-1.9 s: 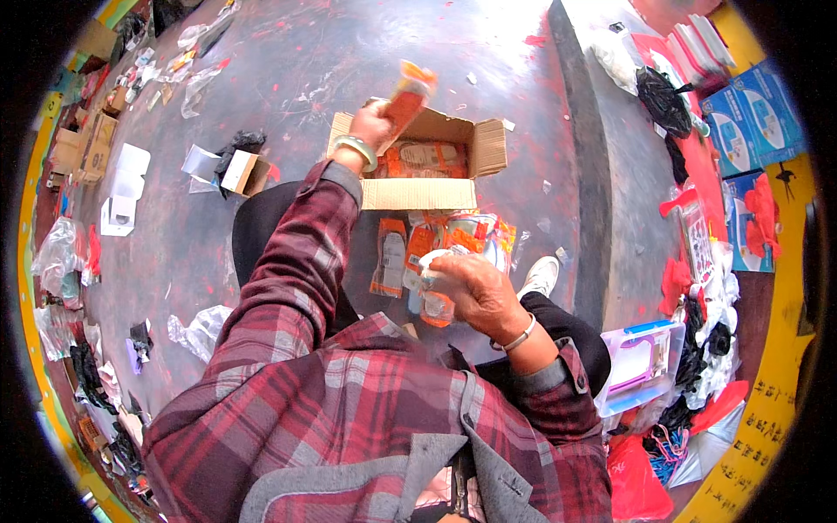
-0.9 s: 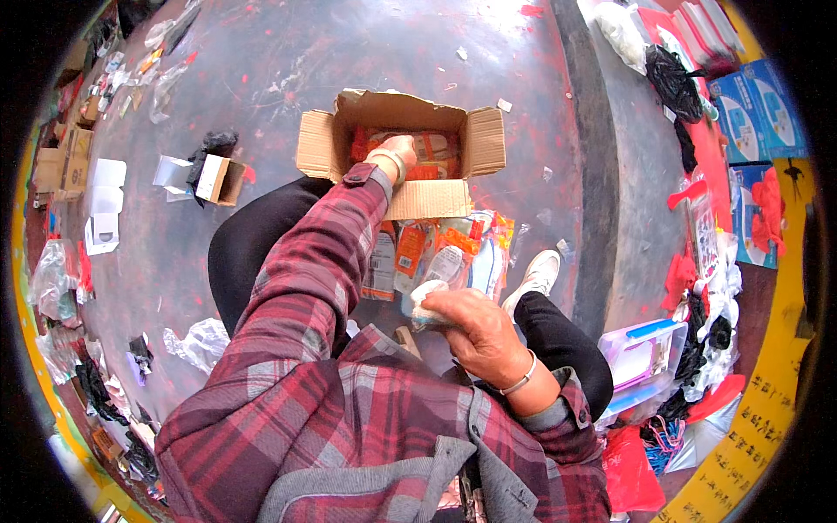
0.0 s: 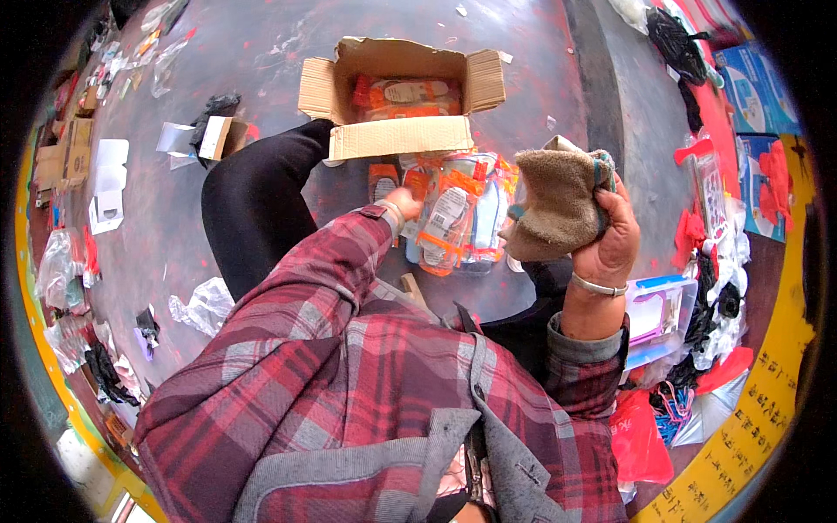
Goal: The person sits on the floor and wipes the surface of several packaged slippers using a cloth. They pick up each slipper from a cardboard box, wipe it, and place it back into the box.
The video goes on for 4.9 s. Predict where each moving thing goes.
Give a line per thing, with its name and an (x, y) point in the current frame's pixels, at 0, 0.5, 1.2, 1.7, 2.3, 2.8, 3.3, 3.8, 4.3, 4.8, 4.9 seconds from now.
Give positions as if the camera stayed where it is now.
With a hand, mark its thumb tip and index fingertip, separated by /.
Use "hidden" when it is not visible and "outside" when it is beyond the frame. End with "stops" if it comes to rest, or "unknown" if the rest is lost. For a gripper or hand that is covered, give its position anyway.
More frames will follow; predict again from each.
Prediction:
beige cloth with teal stripe: (560, 200) (571, 209) (601, 206) (518, 145) (460, 240) (472, 243) (494, 253) (560, 154) (462, 160) (442, 237) (441, 226)
orange and clear insole packet: (449, 213) (459, 208) (528, 208) (509, 254) (456, 116) (492, 104) (456, 119) (508, 203) (467, 109) (341, 45) (333, 39)
left hand: (427, 200)/(419, 196) (450, 223)/(442, 211) (488, 185)/(513, 179) (495, 150)/(529, 169) (418, 71)/(462, 60) (434, 71)/(470, 66) (451, 95)/(479, 89) (496, 138)/(539, 149) (435, 75)/(496, 87) (334, 34)/(340, 25) (332, 34)/(330, 21)
right hand: (601, 195)/(599, 160) (613, 205)/(610, 170) (650, 195)/(632, 170) (522, 165)/(528, 130) (478, 248)/(453, 224) (497, 186)/(491, 170) (510, 202)/(510, 176) (571, 148)/(574, 118) (477, 205)/(461, 168) (471, 234)/(450, 207) (467, 237)/(449, 209)

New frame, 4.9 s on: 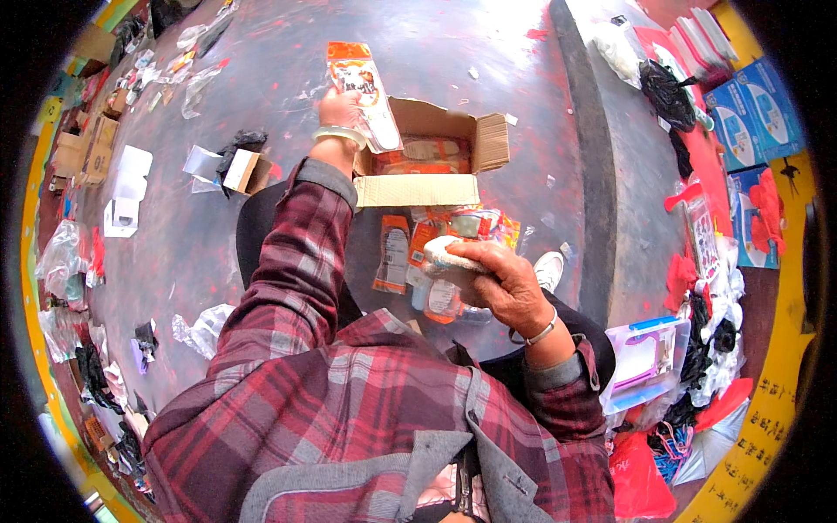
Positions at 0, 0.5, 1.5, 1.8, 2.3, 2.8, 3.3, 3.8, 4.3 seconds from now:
beige cloth with teal stripe: (451, 265) (442, 258) (542, 248) (535, 249) (528, 248) (540, 245) (596, 235) (552, 207) (472, 212)
orange and clear insole packet: (364, 97) (436, 150) (422, 148) stops
orange and clear insole packet: (392, 254) (392, 254) (392, 254) (392, 254) (403, 237) (448, 235) (509, 280) (503, 268) (471, 223)
left hand: (361, 91)/(359, 78) (422, 147)/(429, 137) (409, 239)/(407, 239) (389, 258)/(386, 257) (397, 261)/(392, 263) (438, 259)/(430, 257) (467, 239)/(492, 232) (488, 196)/(518, 208) (448, 155)/(499, 168)
right hand: (473, 276)/(458, 251) (470, 278)/(450, 250) (576, 235)/(570, 208) (570, 239)/(564, 212) (560, 235)/(552, 209) (573, 232)/(566, 207) (638, 232)/(624, 210) (551, 211)/(562, 182) (488, 246)/(472, 209)

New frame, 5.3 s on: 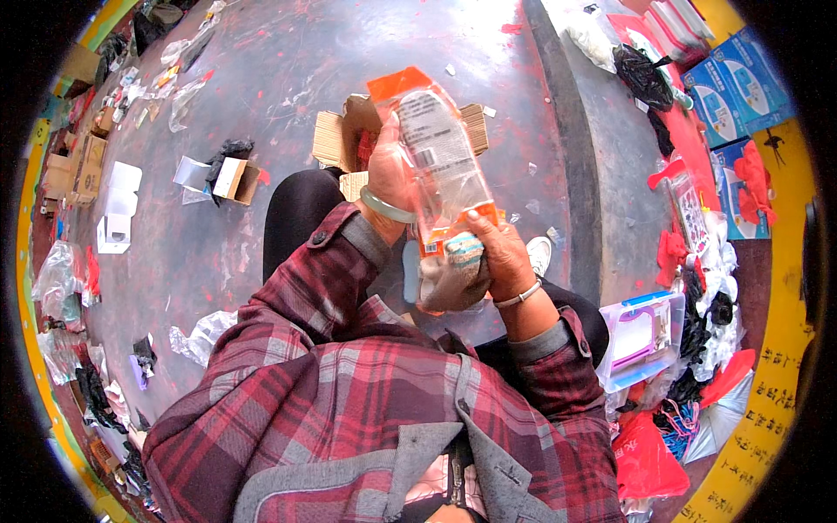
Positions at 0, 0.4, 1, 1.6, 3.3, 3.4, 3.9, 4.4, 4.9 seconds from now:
beige cloth with teal stripe: (452, 272) (471, 242) (561, 183) (453, 195) (536, 218) (576, 216) (584, 238) (581, 236) (585, 225)
orange and clear insole packet: (434, 154) (454, 149) (472, 199) (453, 171) (420, 142) stops
orange and yellow patterned insole packet: (422, 236) (422, 236) (422, 236) (422, 236) (422, 236) (422, 236) (422, 236) (429, 229) (493, 235)
left hand: (389, 112)/(433, 103) (438, 138)/(458, 138) (465, 163)/(506, 177) (424, 141)/(471, 146) (424, 131)/(424, 122) (461, 163)/(462, 160) (435, 250)/(425, 249) (436, 250)/(418, 240) (464, 245)/(478, 245)
right hand: (475, 212)/(458, 217) (479, 217)/(486, 194) (595, 175)/(596, 146) (464, 220)/(448, 186) (565, 219)/(558, 188) (616, 217)/(614, 192) (624, 237)/(622, 211) (619, 236)/(616, 208) (623, 224)/(620, 198)

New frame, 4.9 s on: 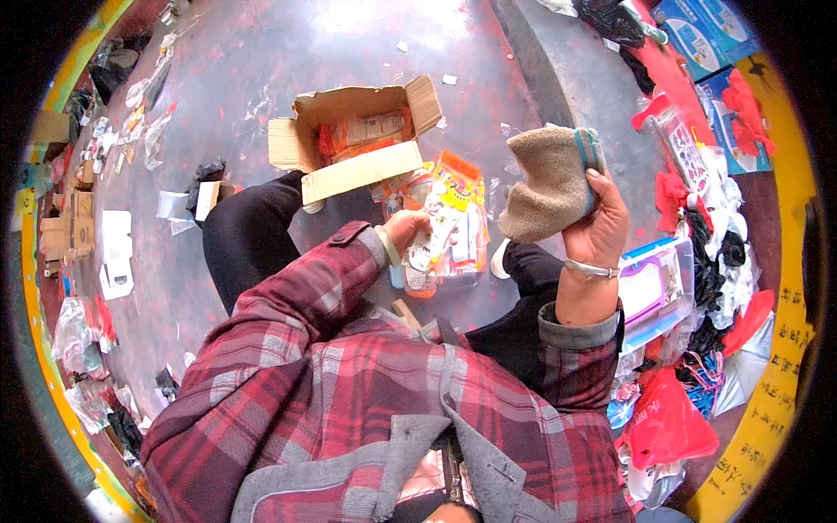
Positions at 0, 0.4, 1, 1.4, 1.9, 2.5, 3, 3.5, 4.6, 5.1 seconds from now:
beige cloth with teal stripe: (549, 180) (506, 167) (412, 171) (388, 241) (410, 249) (438, 251) (399, 202) (474, 165) (456, 189) (497, 184)
orange and yellow patterned insole packet: (446, 209) (423, 210) (395, 171) (358, 138) (366, 123) (354, 144) (397, 152) (438, 223) (388, 133) (363, 130)
left hand: (434, 223)/(451, 220) (434, 190)/(467, 192) (389, 147)/(428, 144) (345, 116)/(384, 102) (354, 115)/(392, 100) (340, 113)/(374, 102) (374, 129)/(431, 132) (427, 187)/(468, 208) (365, 130)/(369, 131) (379, 125)/(387, 121)
right hand: (593, 172)/(587, 143) (529, 154)/(526, 124) (433, 186)/(410, 145) (419, 257)/(376, 248) (423, 183)/(405, 190) (432, 204)/(433, 197) (401, 243)/(384, 233) (498, 157)/(484, 134) (477, 180)/(462, 158) (527, 161)/(523, 133)

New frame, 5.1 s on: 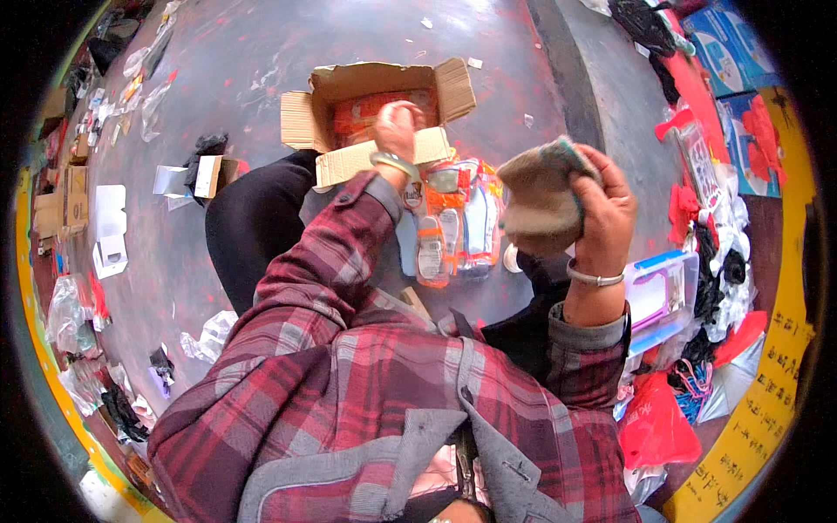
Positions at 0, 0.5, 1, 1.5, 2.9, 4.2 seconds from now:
beige cloth with teal stripe: (544, 196) (587, 223) (572, 214) (562, 210) (481, 155) (539, 163)
small orange insole packet: (430, 254) (430, 254) (429, 252) (445, 204) (473, 186) (447, 194)
blue and white insoles: (407, 245) (407, 245) (407, 245) (442, 194) (434, 210) (434, 210)
left hand: (405, 108)/(413, 104) (425, 249)/(407, 247) (433, 254)/(422, 251) (444, 223)/(432, 213) (455, 151)/(484, 146) (431, 117)/(491, 133)
right hand: (578, 177)/(577, 147) (621, 205)/(625, 180) (608, 194)/(607, 165) (593, 187)/(594, 161) (499, 187)/(478, 146) (568, 150)/(570, 120)

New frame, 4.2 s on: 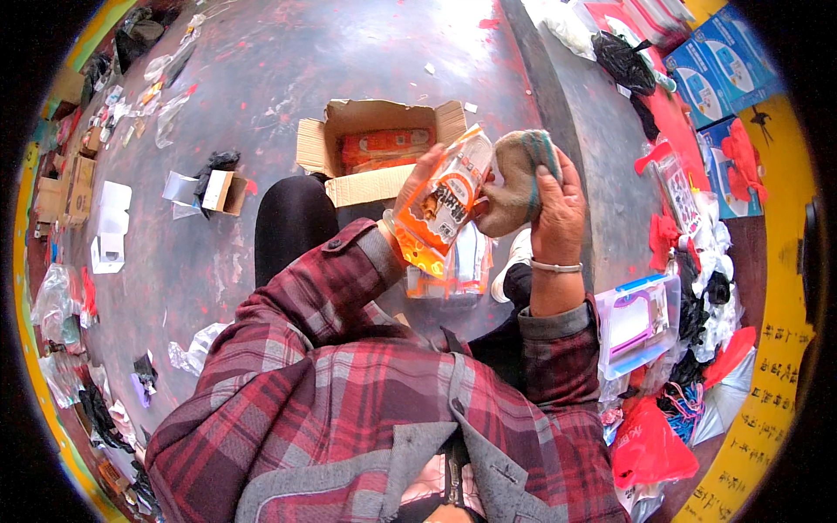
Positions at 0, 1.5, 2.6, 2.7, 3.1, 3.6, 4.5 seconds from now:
beige cloth with teal stripe: (519, 180) (428, 244) (418, 242) (419, 243) (417, 241) (426, 265) (521, 250)
small orange insole packet: (443, 201) (342, 110) (343, 147) (342, 149) (338, 154) (342, 154) (351, 152)
left hand: (433, 142)/(481, 158) (313, 89)/(311, 81) (351, 165)/(346, 161) (352, 176)/(350, 173) (343, 185)/(346, 184) (357, 140)/(352, 139) (436, 259)/(407, 249)
right hand: (543, 168)/(545, 144) (448, 259)/(428, 237) (439, 262)/(417, 231) (440, 262)/(418, 232) (442, 256)/(416, 233) (440, 271)/(423, 260) (540, 249)/(523, 226)

